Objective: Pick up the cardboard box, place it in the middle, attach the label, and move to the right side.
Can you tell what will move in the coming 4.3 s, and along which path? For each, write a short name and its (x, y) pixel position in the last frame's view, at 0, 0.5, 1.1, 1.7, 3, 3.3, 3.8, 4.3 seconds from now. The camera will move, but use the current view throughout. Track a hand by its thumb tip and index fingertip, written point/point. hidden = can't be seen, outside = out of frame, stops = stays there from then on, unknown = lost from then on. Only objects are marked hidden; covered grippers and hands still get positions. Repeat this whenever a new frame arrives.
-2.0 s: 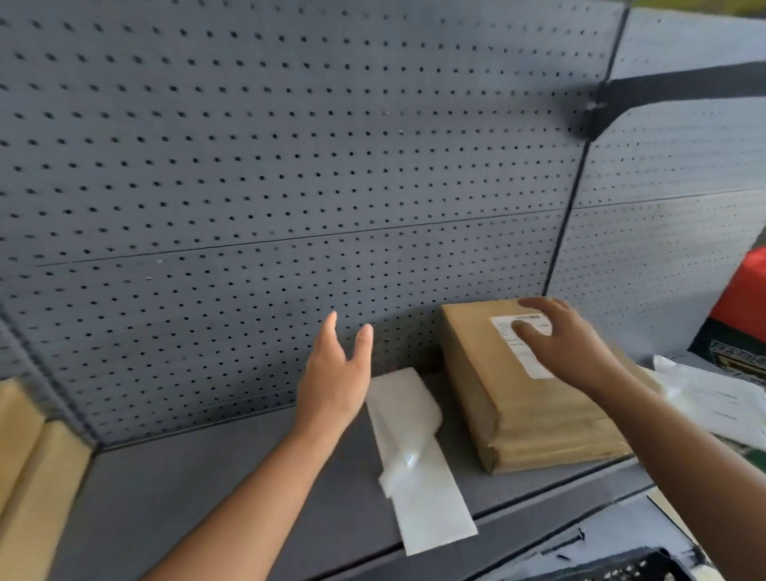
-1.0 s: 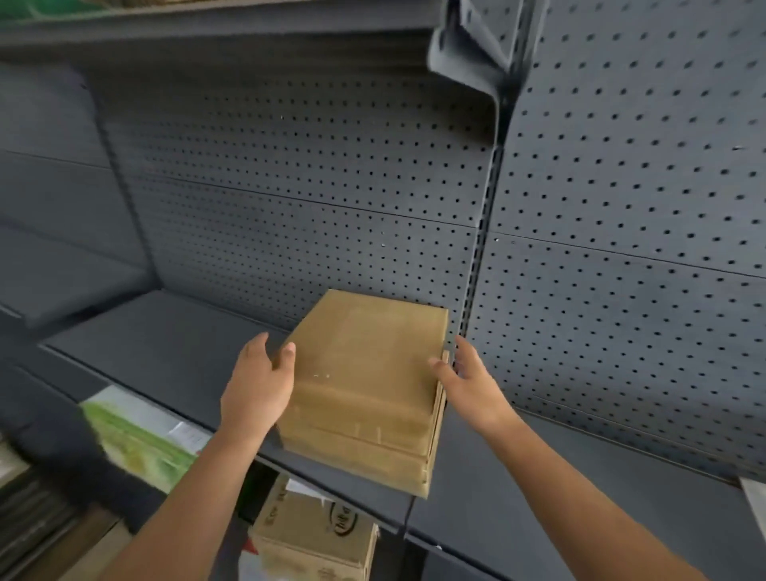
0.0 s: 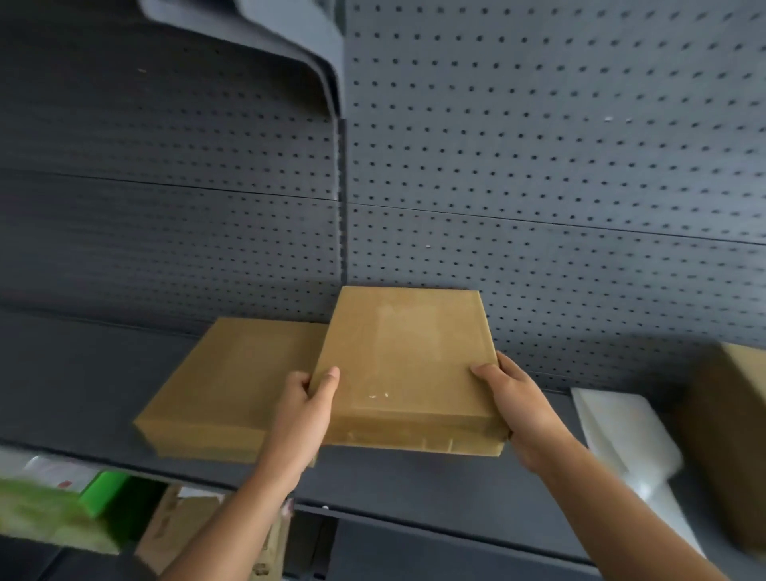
brown cardboard box with white specks: (409, 369) (512, 421) (492, 425) (486, 421) stops
white label backing strip: (634, 455) (634, 455) (634, 455) (634, 455) (672, 487) (659, 498) (645, 508) (641, 510)
left hand: (340, 364)/(335, 391) (440, 410)/(428, 435) (425, 427)/(412, 447) (587, 397)/(580, 373) (639, 393)/(642, 419) (632, 395)/(633, 409) (637, 419)/(640, 414) (649, 427)/(653, 419)
right hand: (484, 368)/(478, 357) (572, 429)/(568, 418) (550, 434)/(553, 420) (690, 437)/(698, 412) (727, 452)/(709, 428) (699, 508)/(680, 489) (697, 429)/(703, 403) (656, 419)/(645, 408)

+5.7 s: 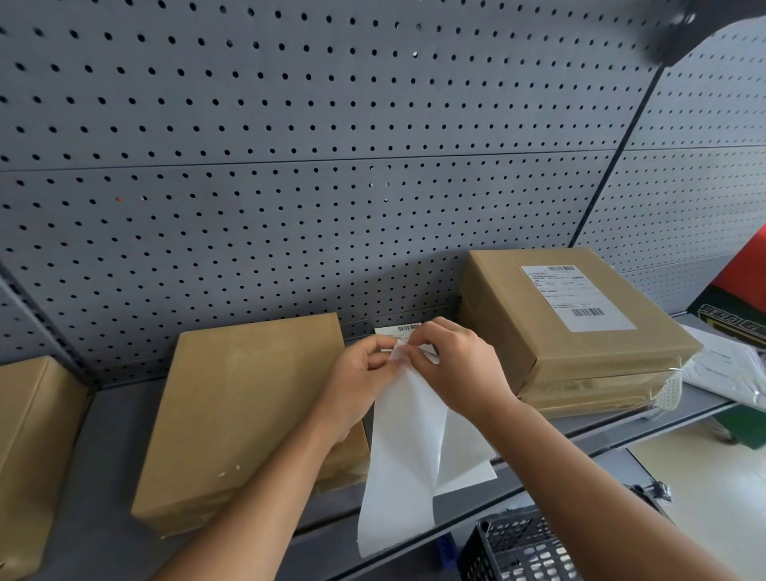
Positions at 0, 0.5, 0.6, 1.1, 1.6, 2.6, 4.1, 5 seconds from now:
white label backing strip: (413, 441) (415, 430) (415, 429) (423, 431) (427, 428) (435, 433) (438, 409) (438, 409)
white barcode shipping label: hidden hidden hidden hidden (441, 305) (453, 294) (313, 328) (247, 373)
left hand: (408, 357)/(411, 349) (406, 363)/(410, 351) (408, 365)/(412, 353) (425, 328)/(422, 333) (426, 352)/(423, 350) (425, 347)/(434, 348) (287, 320)/(306, 326) (206, 369)/(222, 374)
right hand: (406, 344)/(412, 346) (438, 308)/(440, 317) (445, 298)/(446, 307) (417, 332)/(417, 324) (468, 293)/(464, 296) (486, 264)/(480, 265) (331, 362)/(324, 362) (283, 356)/(283, 373)

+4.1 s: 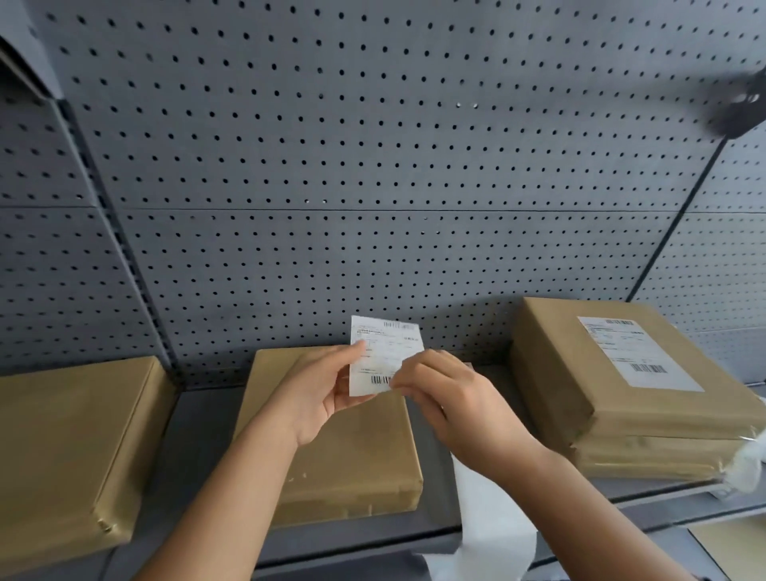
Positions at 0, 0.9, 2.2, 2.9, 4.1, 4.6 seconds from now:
white barcode shipping label: (384, 355) (318, 389) (328, 407) (325, 407) (319, 410) (319, 410)
left hand: (361, 346)/(375, 353) (285, 382)/(298, 388) (302, 394)/(284, 372) (309, 387)/(309, 355) (294, 438)/(292, 394) (273, 473)/(271, 421)
right hand: (403, 386)/(394, 385) (350, 377)/(348, 394) (358, 390)/(369, 382) (335, 388)/(336, 360) (332, 439)/(341, 397) (364, 473)/(371, 427)

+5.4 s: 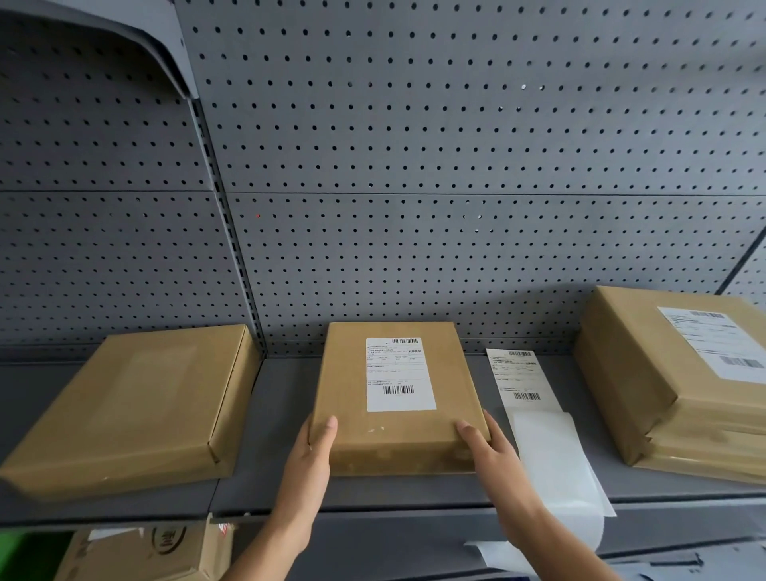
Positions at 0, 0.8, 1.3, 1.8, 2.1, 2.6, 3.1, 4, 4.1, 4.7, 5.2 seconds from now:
brown cardboard box with white specks: (397, 397) (643, 292) (736, 312) (725, 319) (741, 317) stops
brown cardboard box: (146, 407) (146, 407) (146, 407) (146, 407) (146, 407) (146, 407) (146, 407) (306, 388) (348, 390) (394, 397) (406, 393)
white barcode shipping label: (399, 374) (666, 265) outside (760, 286) (744, 284) stops
left hand: (334, 414)/(332, 408) (581, 306)/(563, 295) (711, 313)/(676, 313) (721, 314)/(658, 302) (577, 273)/(520, 250) (253, 292)/(219, 280) (27, 404)/outside (237, 400)/(234, 426) (279, 399)/(276, 407) (331, 406)/(323, 404) (371, 384)/(348, 350)
right hand: (460, 422)/(468, 405) outside outside outside outside (435, 273)/(438, 254) (214, 362)/(231, 328) (383, 384)/(389, 371) (417, 389)/(422, 377) (456, 395)/(454, 382) (556, 422)/(548, 392)

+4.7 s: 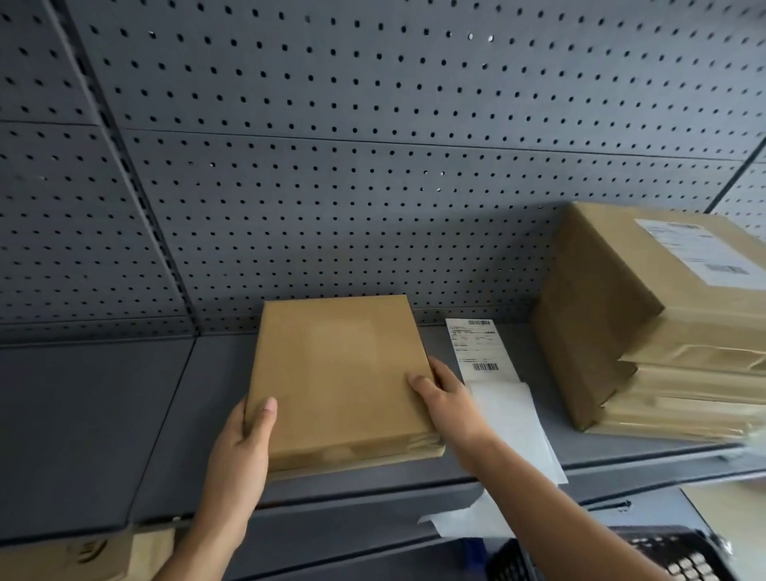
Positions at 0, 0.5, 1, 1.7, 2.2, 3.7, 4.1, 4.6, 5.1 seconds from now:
white label backing strip: (505, 413) (505, 413) (505, 413) (533, 446) (510, 443) (502, 447) (499, 448) (506, 421) (526, 413)
white barcode shipping label: hidden hidden hidden hidden hidden (512, 341) (516, 339) (537, 290) (523, 299)
left hand: (271, 394)/(264, 390) (316, 369)/(290, 330) (496, 379)/(501, 355) (480, 336)/(490, 358) (476, 355)/(482, 356) (477, 365)/(483, 366) (476, 366)/(482, 366) (484, 374)/(483, 376) (501, 322)/(463, 359)
right hand: (413, 372)/(412, 358) (515, 394)/(507, 363) (510, 409)/(502, 379) (533, 342)/(522, 335) (511, 396)/(508, 371) (519, 317)/(512, 322) (544, 343)/(541, 351) (582, 275)/(570, 279) (558, 295)/(552, 297)

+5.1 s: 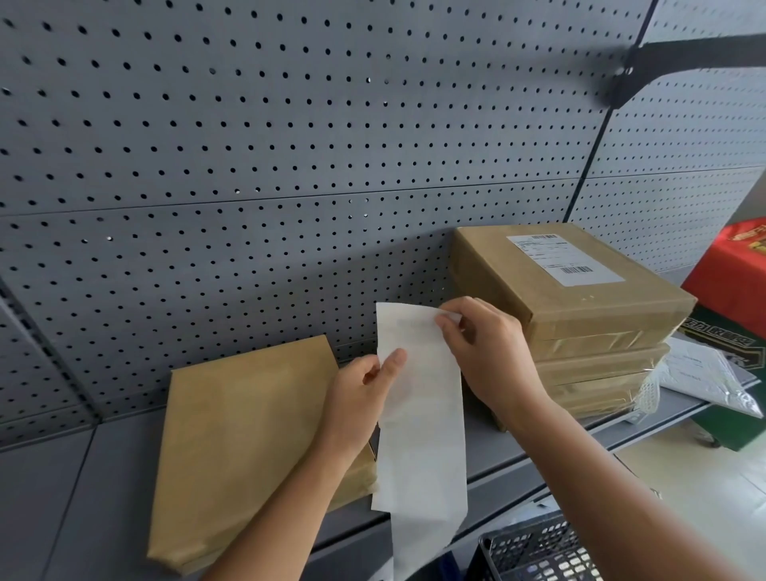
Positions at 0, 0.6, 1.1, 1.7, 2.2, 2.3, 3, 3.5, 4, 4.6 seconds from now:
white label backing strip: (421, 437) (426, 451) (427, 454) (406, 431) stops
white barcode shipping label: (416, 326) (440, 304) (445, 262) (326, 374) (249, 394) (247, 401) (252, 407) (260, 415) (259, 419) (254, 420)
left hand: (401, 351)/(375, 392) (413, 374)/(409, 391) (415, 386)/(397, 410) (289, 340)/(324, 362) (216, 394)/(236, 396) (214, 400)/(233, 400) (225, 413)/(221, 403) (234, 421)/(209, 401) (230, 413)/(203, 391) (235, 402)/(230, 369)
right hand: (444, 318)/(440, 320) (477, 279)/(470, 281) (483, 248)/(479, 246) (363, 387)/(347, 376) (292, 393)/(298, 367) (291, 385)/(278, 393) (284, 384)/(280, 396) (290, 391)/(292, 387) (296, 388)/(302, 388) (253, 402)/(255, 374)

